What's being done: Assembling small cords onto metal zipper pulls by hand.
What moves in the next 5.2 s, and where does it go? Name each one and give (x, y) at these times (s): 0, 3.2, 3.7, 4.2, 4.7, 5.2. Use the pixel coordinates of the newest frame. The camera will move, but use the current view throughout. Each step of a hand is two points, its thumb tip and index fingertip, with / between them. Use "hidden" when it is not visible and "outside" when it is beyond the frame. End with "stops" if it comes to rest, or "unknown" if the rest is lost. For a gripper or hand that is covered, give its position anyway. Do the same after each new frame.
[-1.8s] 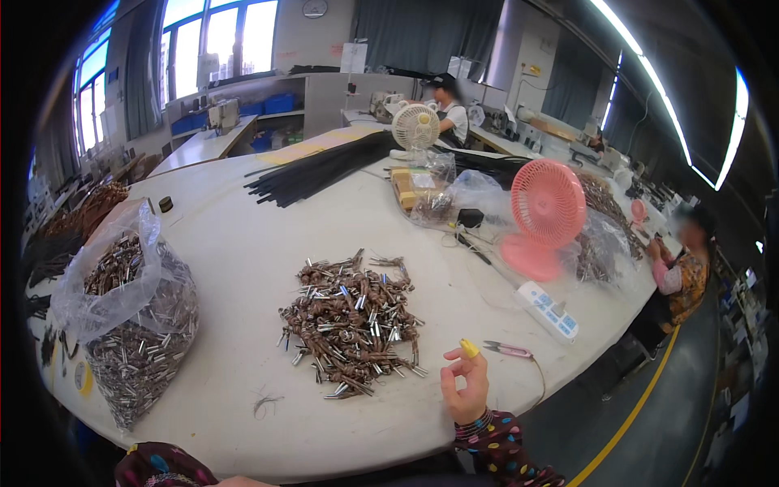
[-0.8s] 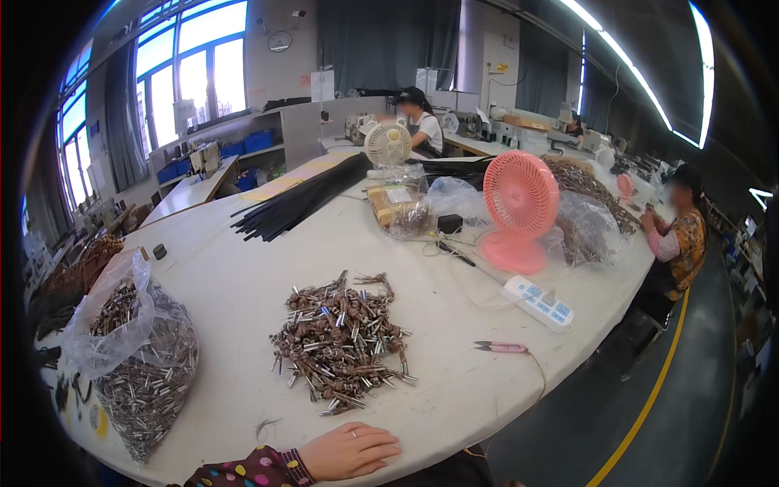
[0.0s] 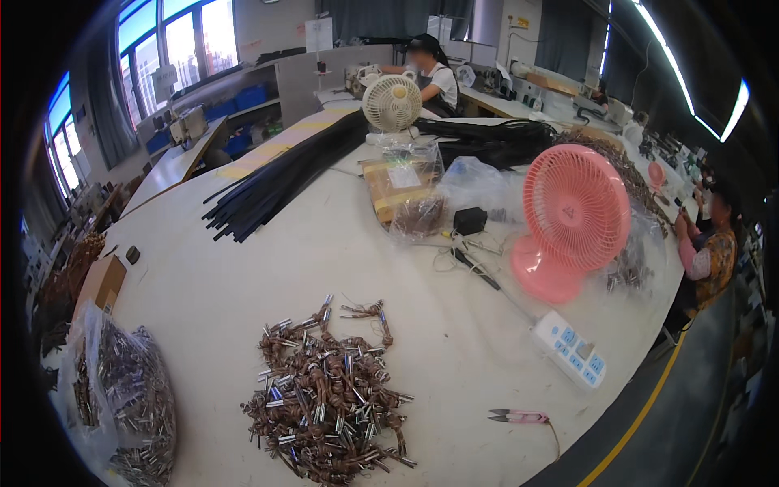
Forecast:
pile of brown cords with metal tips: (326, 399) (326, 399) (320, 400) (296, 375) (278, 378) (278, 378)

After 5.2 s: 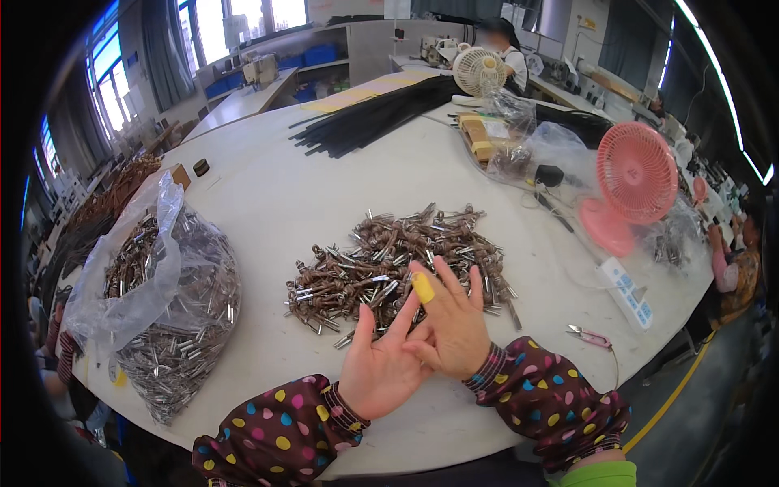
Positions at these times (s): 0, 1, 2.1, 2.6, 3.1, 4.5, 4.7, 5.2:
pink thread snips: (589, 336) (589, 336) (484, 312) (484, 358) (439, 310) (426, 320) (431, 290) (444, 306)
left hand: (362, 299)/(423, 288) (326, 423)/(333, 379) (227, 282)/(199, 225) (283, 371)/(264, 325) (328, 337)/(326, 323) (387, 355)/(381, 326) (402, 348)/(390, 323) (390, 341)/(396, 336)
right hand: (401, 346)/(420, 274) (559, 334)/(575, 286) (495, 324)/(504, 306) (490, 366)/(485, 340) (440, 318)/(433, 292) (440, 332)/(428, 293) (435, 305)/(425, 273) (432, 335)/(434, 289)

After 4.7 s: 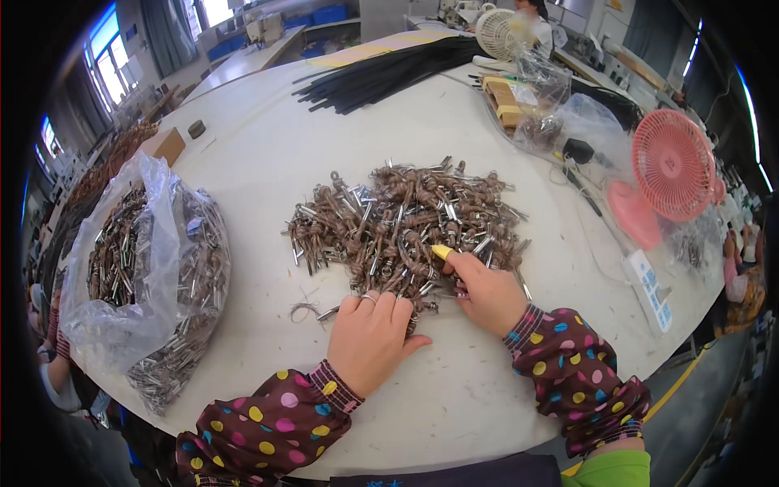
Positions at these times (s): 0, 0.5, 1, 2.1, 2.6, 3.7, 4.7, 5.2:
pink thread snips: (461, 290) (481, 327) (489, 310) (463, 325) (462, 316) (462, 308) (473, 305) (474, 310)
knotted brown cord with metal tips: hidden (417, 346) (437, 316) (412, 323) (412, 318) (419, 304) (421, 294) (424, 298)
left hand: (419, 343)/(407, 316) (409, 345)/(415, 337) (412, 355)/(402, 310) (400, 340)/(400, 318) (394, 326)/(397, 319) (405, 319)/(404, 293) (389, 298)/(391, 295) (407, 306)/(413, 286)
right hand: (456, 295)/(448, 259) (454, 334)/(459, 281) (462, 319)/(451, 310) (437, 331)/(428, 319) (439, 324)/(427, 320) (436, 313)/(438, 296) (438, 306)/(442, 279) (452, 312)/(447, 288)

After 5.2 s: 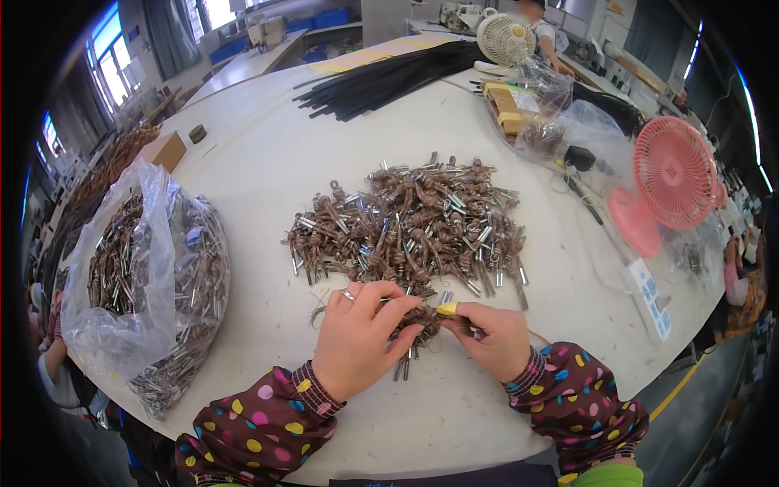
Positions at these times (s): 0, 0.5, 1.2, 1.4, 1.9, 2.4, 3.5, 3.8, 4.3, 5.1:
pink thread snips: (472, 328) (468, 330) (440, 316) (441, 316) (444, 317) (446, 318) (472, 320) (463, 319) (463, 309) (470, 315)
knotted brown cord with metal tips: (424, 317) (422, 318) (412, 318) (411, 316) (412, 317) (401, 320) (423, 300) (418, 307) (416, 300) (425, 313)
left hand: (407, 325)/(413, 305) (403, 316)/(408, 307) (392, 315)/(398, 309) (394, 316)/(398, 310) (400, 319)/(398, 313) (384, 302)/(381, 297) (411, 321)/(397, 286) (405, 313)/(397, 299) (403, 304)/(404, 304) (407, 326)/(419, 304)
right hand: (451, 329)/(446, 306) (444, 334)/(439, 312) (428, 326)/(448, 302) (428, 325)/(443, 314) (436, 320)/(441, 317) (418, 335)/(428, 301) (442, 316)/(450, 304) (435, 314)/(442, 300) (428, 309)/(435, 296) (440, 320)/(441, 303)

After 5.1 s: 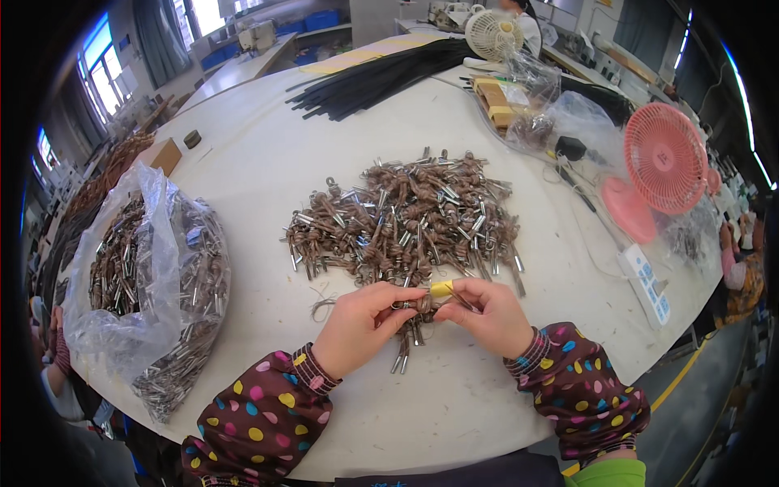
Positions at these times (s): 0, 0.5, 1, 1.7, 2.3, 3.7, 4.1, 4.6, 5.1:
pink thread snips: (469, 304) (469, 320) (475, 310) (461, 328) (461, 311) hidden (446, 302) (436, 312) (460, 320)
knotted brown cord with metal tips: (425, 304) (429, 327) (434, 315) (427, 311) (416, 304) (415, 308) (410, 305) (414, 304) (417, 316)
left hand: (408, 318)/(418, 295) (405, 335)/(434, 311) (403, 328)/(412, 319) (411, 320)/(416, 310) (402, 307)/(397, 300) (401, 320)/(404, 309) (392, 299)/(388, 287) (406, 296)/(405, 283) (412, 334)/(406, 296)
right hand: (440, 311)/(440, 293) (449, 333)/(450, 314) (453, 322)/(458, 307) (462, 322)/(454, 312) (434, 324)/(441, 297) (434, 316)/(444, 308) (424, 316)/(423, 288) (410, 317)/(425, 275) (437, 331)/(438, 303)

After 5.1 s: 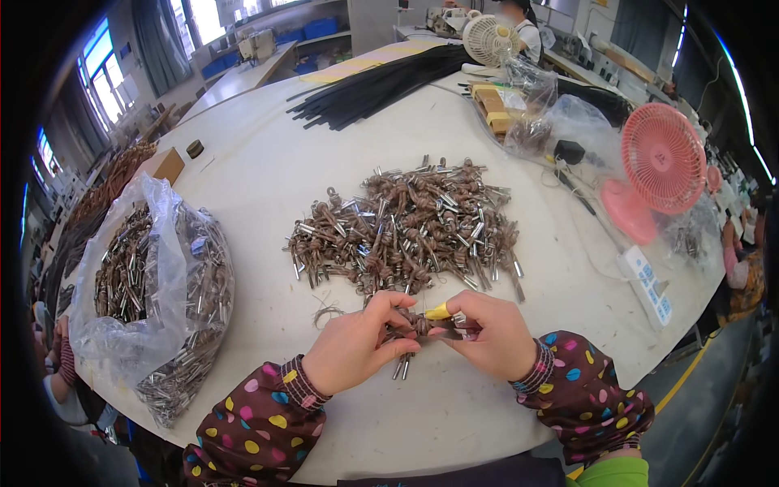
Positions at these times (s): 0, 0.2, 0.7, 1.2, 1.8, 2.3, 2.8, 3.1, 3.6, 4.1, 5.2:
pink thread snips: (460, 329) (459, 318) (459, 326) (457, 318) hidden hidden hidden hidden (457, 307) (456, 312) (452, 306)
knotted brown cord with metal tips: (419, 325) (421, 318) (422, 317) (418, 319) (415, 318) (420, 323) (419, 323) (418, 325) (416, 304) (422, 308) (424, 298)
left hand: (413, 343)/(407, 306) (411, 329)/(406, 300) (406, 321)/(411, 313) (400, 317)/(399, 312) (401, 319)/(402, 316) (399, 320)/(407, 319) (400, 321)/(406, 319) (403, 323)/(406, 320) (394, 312)/(394, 305) (398, 317)/(411, 299) (405, 303)/(407, 290)
right hand: (438, 339)/(439, 312) (431, 327)/(442, 312) (434, 323)/(440, 309) (434, 325)/(440, 308) (429, 324)/(446, 315) (431, 327)/(446, 317) (430, 328)/(446, 314) (432, 332)/(444, 315) (434, 314)/(442, 294) (427, 317)/(434, 310) (428, 310)/(437, 297)

